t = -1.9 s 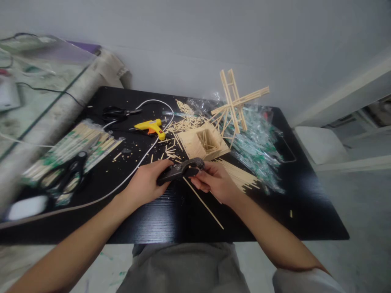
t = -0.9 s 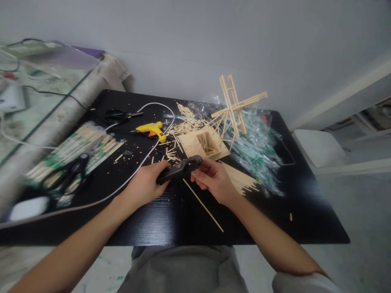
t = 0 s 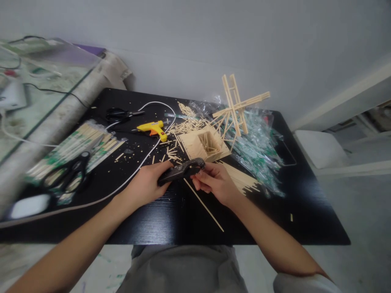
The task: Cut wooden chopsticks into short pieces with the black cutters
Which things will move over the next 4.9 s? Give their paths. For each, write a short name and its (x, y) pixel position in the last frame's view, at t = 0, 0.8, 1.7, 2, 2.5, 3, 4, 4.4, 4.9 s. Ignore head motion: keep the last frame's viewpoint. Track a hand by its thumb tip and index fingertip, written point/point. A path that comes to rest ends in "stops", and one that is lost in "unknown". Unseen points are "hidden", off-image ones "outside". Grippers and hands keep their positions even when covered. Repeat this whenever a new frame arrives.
black cutters: (181, 170) (181, 170) (180, 168) (177, 162) (166, 151) (157, 146) (155, 144) (166, 151) (180, 164)
wooden chopstick: hidden hidden (207, 184) (208, 184) (183, 185) (197, 177) (184, 190) (168, 198) hidden
wooden chopstick: hidden hidden hidden hidden hidden hidden (220, 190) (208, 201) (200, 195)
left hand: (168, 178)/(172, 175) (171, 177)/(176, 172) (176, 177)/(173, 181) (177, 178)/(171, 190) (174, 169)/(168, 176) (173, 167)/(169, 165) (171, 162)/(166, 163) (173, 167)/(169, 166) (165, 174)/(167, 163)
right hand: (194, 171)/(194, 180) (195, 170)/(191, 179) (196, 167)/(192, 175) (197, 168)/(191, 167) (212, 163)/(221, 165) (216, 184)/(226, 188) (218, 189)/(212, 188) (203, 187)/(196, 185) (192, 178)/(190, 170)

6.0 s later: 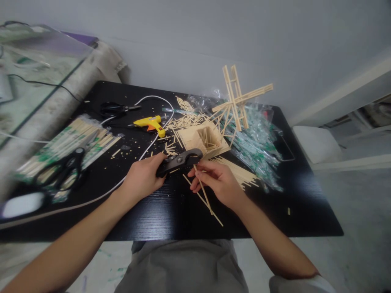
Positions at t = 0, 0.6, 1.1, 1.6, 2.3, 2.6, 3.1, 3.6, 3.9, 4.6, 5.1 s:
black cutters: (180, 161) (160, 142) (193, 124) (215, 140) (214, 152) (212, 148) (211, 149) (211, 149) (208, 146) (212, 153) (177, 157)
wooden chopstick: hidden (143, 192) (188, 177) (207, 166) (205, 168) stops
wooden chopstick: (203, 190) (204, 186) (195, 182) (208, 166) stops
left hand: (161, 171)/(164, 164) (169, 158)/(160, 164) (198, 150)/(187, 154) (211, 158)/(207, 158) (209, 169)/(206, 168) (209, 169)/(206, 165) (208, 169)/(205, 165) (209, 168)/(208, 163) (210, 168)/(206, 163) (212, 171)/(208, 166) (167, 168)/(167, 153)
right hand: (194, 171)/(191, 174) (197, 175)/(191, 164) (192, 175)/(193, 171) (202, 169)/(200, 165) (201, 174)/(197, 174) (199, 175)/(199, 177) (198, 175)/(199, 177) (197, 176)/(199, 178) (197, 175)/(199, 177) (205, 170)/(201, 174) (202, 170)/(197, 171)

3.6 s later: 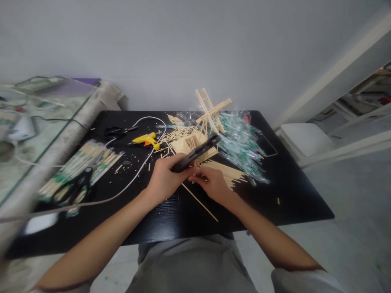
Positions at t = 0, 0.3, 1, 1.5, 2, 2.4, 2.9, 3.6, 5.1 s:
black cutters: (195, 153) (192, 151) (196, 156) (169, 164) (181, 168) (182, 168) (183, 168) (183, 170) (178, 167)
wooden chopstick: (194, 170) (194, 170) (194, 172) (194, 170) (193, 172) (193, 172) (193, 172) (193, 172) (196, 189)
wooden chopstick: (196, 170) (196, 170) (196, 171) (195, 169) (194, 170) (194, 171) (194, 171) (194, 171) (194, 190)
left hand: (195, 169)/(195, 165) (196, 168)/(192, 165) (197, 171)/(194, 167) (162, 174)/(161, 162) (162, 176)/(167, 161) (164, 176)/(168, 165) (163, 177)/(166, 166) (161, 179)/(166, 169) (176, 170)/(172, 176)
right hand: (188, 178)/(192, 180) (189, 177)/(192, 180) (194, 171)/(192, 175) (191, 172)/(187, 173) (194, 171)/(189, 172) (193, 172)/(188, 174) (194, 171)/(194, 178) (195, 172)/(193, 179) (185, 178)/(186, 181)

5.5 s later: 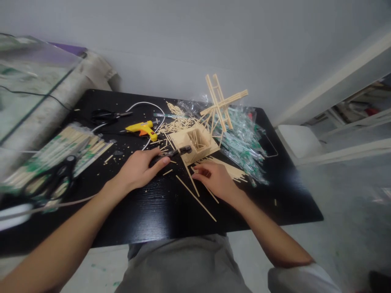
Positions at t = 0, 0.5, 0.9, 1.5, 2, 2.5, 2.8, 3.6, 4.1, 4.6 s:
black cutters: (172, 155) (174, 157) (175, 159) (177, 162) (176, 160) (179, 166) (170, 156) (169, 146) (171, 148) (172, 149)
wooden chopstick: (191, 177) (191, 178) (191, 180) (192, 180) (191, 183) (192, 194) (194, 186) (204, 182) (207, 185) (207, 185)
left hand: (169, 158)/(160, 165) (172, 161)/(163, 166) (173, 162)/(162, 168) (172, 166)/(165, 167) (172, 164)/(164, 170) (174, 168)/(163, 176) (167, 157)/(152, 168) (164, 149)/(156, 166) (167, 151)/(159, 167) (167, 152)/(159, 168)
right hand: (191, 176)/(192, 173) (191, 166)/(188, 167) (182, 167)/(185, 168) (183, 169)/(187, 178) (183, 171)/(185, 171) (184, 180)/(181, 162) (186, 173)/(185, 152) (195, 176)/(193, 174) (200, 177)/(197, 178) (194, 192)/(191, 192)

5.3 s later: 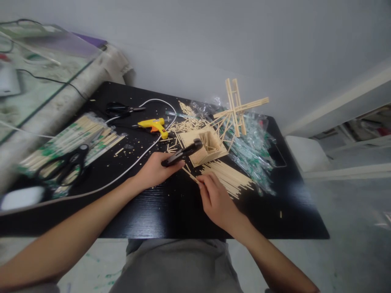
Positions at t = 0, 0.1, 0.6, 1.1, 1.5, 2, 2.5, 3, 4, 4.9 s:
black cutters: (183, 153) (182, 152) (183, 156) (188, 161) (189, 161) (189, 161) (188, 161) (188, 164) stops
wooden chopstick: (200, 186) (201, 184) (208, 170) (211, 170) (210, 170) (210, 170) (210, 170) (210, 173) (211, 174) (213, 178)
left hand: (185, 164)/(175, 171) (184, 164)/(175, 171) (175, 163)/(177, 159) (175, 168)/(181, 161) (177, 168)/(182, 161) (177, 169)/(181, 166) (173, 169)/(175, 169) (173, 171)/(179, 168) stops
right hand: (202, 183)/(194, 183) (198, 182)/(193, 180) (201, 164)/(194, 161) (204, 164)/(198, 169) (203, 165)/(198, 168) (203, 164)/(199, 176) (201, 164)/(200, 178) (200, 166)/(196, 177) (200, 165)/(200, 175) (200, 167)/(196, 176)

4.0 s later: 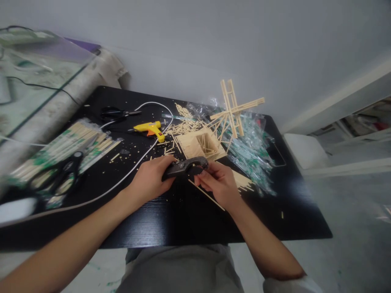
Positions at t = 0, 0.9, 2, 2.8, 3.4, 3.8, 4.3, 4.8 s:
black cutters: (186, 167) (185, 168) (184, 170) (184, 167) (181, 159) (174, 153) (171, 150) (156, 140)
wooden chopstick: (208, 179) (209, 183) (208, 189) (208, 193) (209, 192) (209, 196) (202, 172) (182, 185)
left hand: (170, 174)/(175, 169) (171, 174)/(177, 170) (172, 175)/(180, 166) (170, 175)/(171, 176) (184, 175)/(173, 184) (183, 167)/(178, 179) (182, 170)/(178, 173) (174, 159)/(168, 162)
right hand: (197, 170)/(198, 179) (197, 172)/(194, 180) (198, 172)/(194, 183) (198, 169)/(194, 179) (199, 166)/(194, 175) (200, 166)/(193, 161) (228, 166)/(232, 173) (204, 199)/(200, 196)

